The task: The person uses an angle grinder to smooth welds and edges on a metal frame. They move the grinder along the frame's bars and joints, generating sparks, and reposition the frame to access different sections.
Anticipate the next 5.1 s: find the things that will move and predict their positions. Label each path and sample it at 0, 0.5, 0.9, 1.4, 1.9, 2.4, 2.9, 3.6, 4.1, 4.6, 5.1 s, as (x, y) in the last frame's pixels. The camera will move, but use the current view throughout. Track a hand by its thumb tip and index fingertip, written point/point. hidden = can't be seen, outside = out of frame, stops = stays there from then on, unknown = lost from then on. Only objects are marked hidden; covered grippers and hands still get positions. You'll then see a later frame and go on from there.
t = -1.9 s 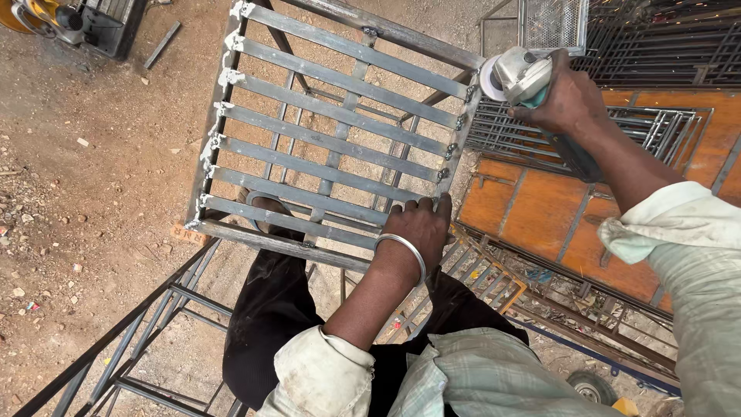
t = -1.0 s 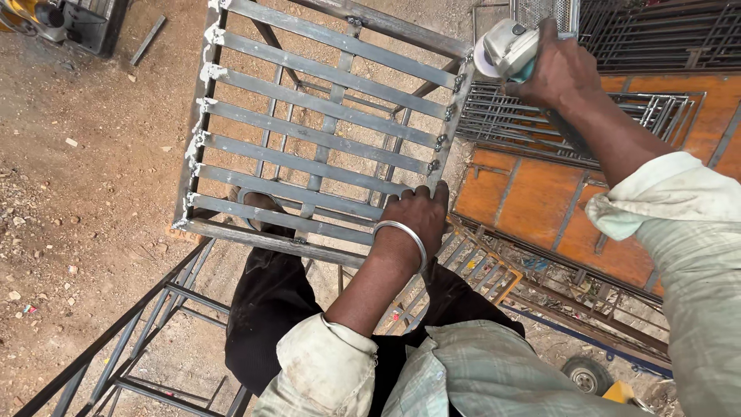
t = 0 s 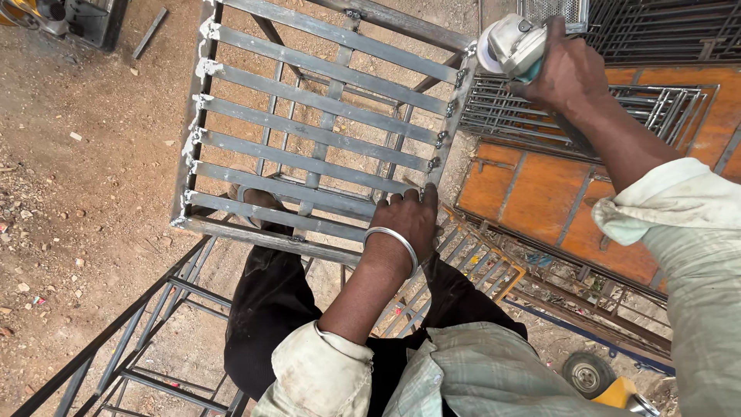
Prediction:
teal and silver angle grinder: (528, 65) (534, 81) (512, 79) (522, 81) (518, 80) (513, 75) (496, 83) (514, 81) (505, 83) (507, 80) (479, 83)
left hand: (434, 231)/(423, 187) (421, 227)/(422, 186) (429, 232)/(422, 190) (526, 136)/(504, 141) (524, 72)/(517, 105) (519, 73)/(518, 94) (499, 79)/(505, 99) (522, 78)/(518, 103) (511, 76)/(512, 99) (519, 75)/(517, 101) (481, 89)/(483, 100)
right hand: (512, 89)/(557, 22) (515, 104)/(554, 43) (499, 107)/(535, 41) (505, 114)/(545, 52) (521, 78)/(541, 53) (521, 80)/(539, 54) (504, 81)/(519, 62) (519, 88)/(543, 58) (512, 95)/(537, 61) (510, 87)/(533, 62) (458, 105)/(502, 50)

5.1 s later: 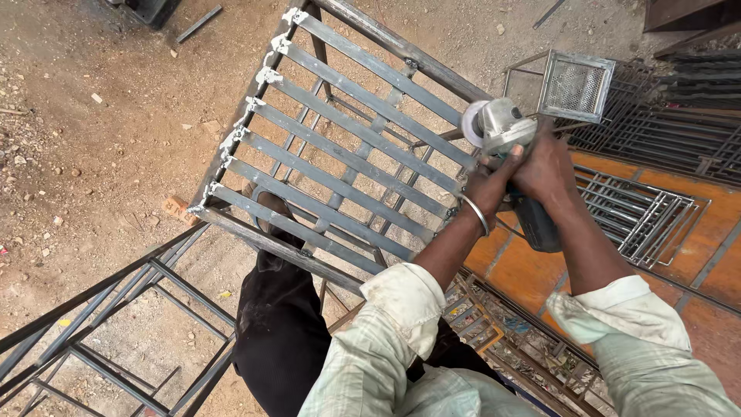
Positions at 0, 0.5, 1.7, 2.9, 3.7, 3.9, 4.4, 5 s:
teal and silver angle grinder: (513, 145) (441, 102) (469, 104) (535, 163) (529, 161) stops
left hand: (515, 151)/(512, 161) (466, 129)/(451, 112) (489, 135)/(479, 131) (524, 193)/(540, 185) stops
right hand: (489, 161)/(539, 120) (422, 119)/(468, 80) (448, 126)/(496, 83) (509, 181)/(563, 134) (511, 180)/(559, 132) (508, 178)/(555, 125) (510, 179)/(555, 132) (510, 179)/(554, 131)

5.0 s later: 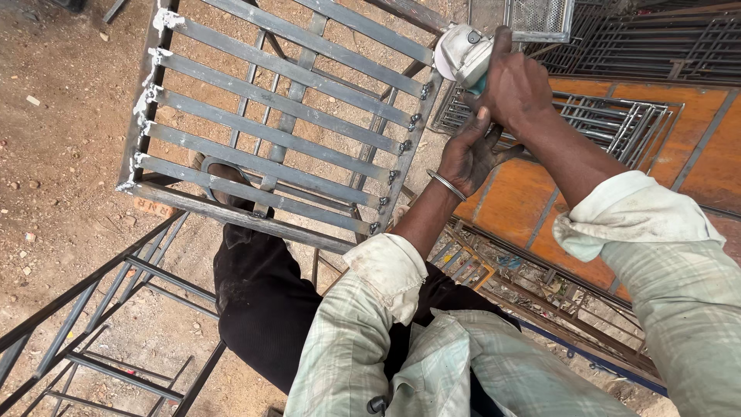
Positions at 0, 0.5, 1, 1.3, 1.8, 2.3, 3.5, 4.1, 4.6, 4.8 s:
teal and silver angle grinder: (478, 76) (480, 70) (482, 70) (482, 87) (473, 88) (477, 90) (467, 89) (468, 92) (454, 111) (454, 110)
left hand: (481, 111)/(501, 98) (485, 110)/(505, 100) (487, 107)/(503, 97) (476, 104)/(497, 104) (472, 105)/(492, 106) (475, 109)/(494, 107) (473, 107)/(489, 103) (470, 111)/(487, 106) (450, 108)/(470, 113) (450, 106)/(469, 113)
right hand: (466, 101)/(504, 39) (468, 97)/(511, 40) (465, 97)/(507, 41) (476, 103)/(505, 42) (474, 104)/(501, 39) (481, 91)/(501, 38) (458, 106)/(488, 49) (474, 102)/(489, 54) (457, 131)/(472, 76) (455, 127)/(476, 75)

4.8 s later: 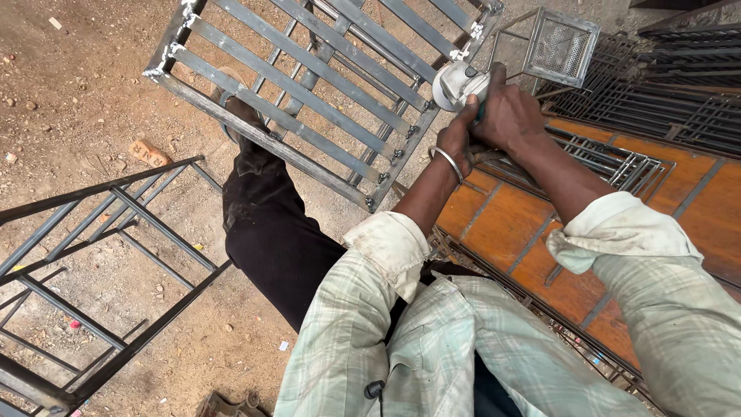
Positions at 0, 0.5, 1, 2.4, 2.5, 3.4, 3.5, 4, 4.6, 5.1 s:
teal and silver angle grinder: (476, 102) (476, 105) (472, 110) (482, 103) (484, 109) (458, 130) (456, 130) (463, 127) (466, 126) (457, 126)
left hand: (474, 96)/(487, 112) (474, 99)/(483, 114) (476, 104)/(484, 117) (489, 106)/(494, 120) (486, 109)/(489, 123) (466, 132)/(472, 143) (466, 129)/(471, 138) (464, 127)/(473, 136) (465, 125)/(479, 138) (463, 127)/(480, 137)
right hand: (475, 115)/(503, 70) (478, 116)/(498, 65) (478, 119)/(495, 66) (482, 124)/(504, 67) (479, 124)/(503, 74) (459, 151)/(473, 102) (456, 144)/(469, 93) (462, 150)/(477, 92) (466, 144)/(479, 91) (466, 151)/(475, 89)

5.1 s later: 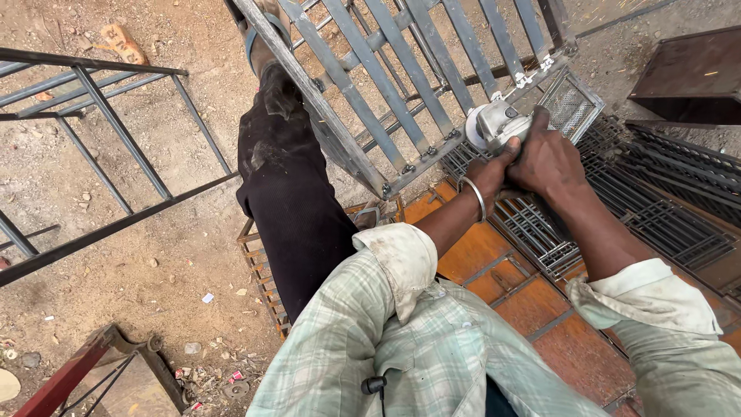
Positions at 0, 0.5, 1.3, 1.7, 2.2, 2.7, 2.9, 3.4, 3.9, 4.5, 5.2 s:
teal and silver angle grinder: (511, 138) (503, 146) (520, 200) (514, 173) (501, 161) (482, 153) (483, 155) (479, 152) (480, 151) (477, 149) (469, 147)
left hand: (517, 141)/(519, 158) (509, 151)/(504, 165) (510, 201)/(506, 203) (491, 167)/(514, 175) (474, 156)/(507, 165) (457, 160)/(491, 160) (461, 161)/(495, 162) (459, 157)/(494, 159) (454, 156)/(492, 160) stops
right hand: (514, 163)/(547, 111) (505, 172)/(537, 123) (495, 223)/(525, 198) (489, 195)/(524, 181) (479, 193)/(523, 168) (468, 190)/(510, 162) (468, 192)/(508, 170) (473, 189)/(511, 164) (474, 192)/(508, 164) (470, 187)/(507, 159) (467, 188)/(502, 160)

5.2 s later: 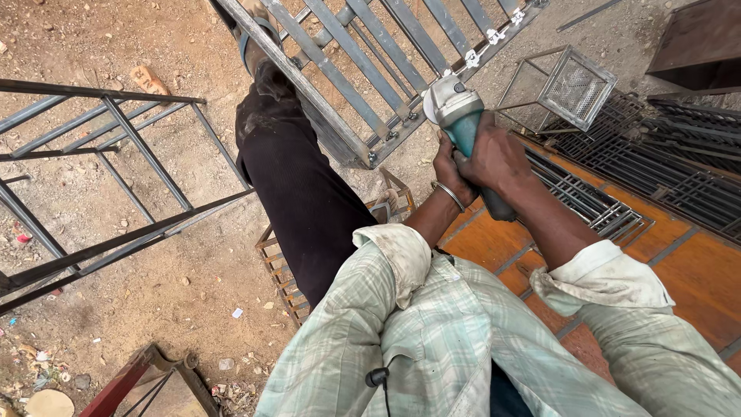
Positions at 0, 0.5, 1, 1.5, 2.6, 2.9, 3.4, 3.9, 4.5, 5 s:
teal and silver angle grinder: (461, 122) (474, 131) (461, 131) (451, 137) (448, 132) (455, 134) (449, 136) (434, 153) (436, 148) (431, 154)
left hand: (445, 134)/(482, 131) (447, 134)/(482, 130) (444, 142)/(482, 139) (433, 148)/(473, 141) (436, 148)/(475, 139) (440, 145)/(482, 140) (434, 149)/(473, 142) (418, 167)/(459, 158) (418, 162)/(461, 154) (419, 170)/(459, 157)
right hand: (461, 158)/(493, 129) (465, 164)/(498, 132) (460, 168)/(491, 133) (453, 171)/(479, 138) (455, 172)/(479, 136) (459, 174)/(486, 134) (452, 175)/(479, 136) (439, 190)/(460, 156) stops

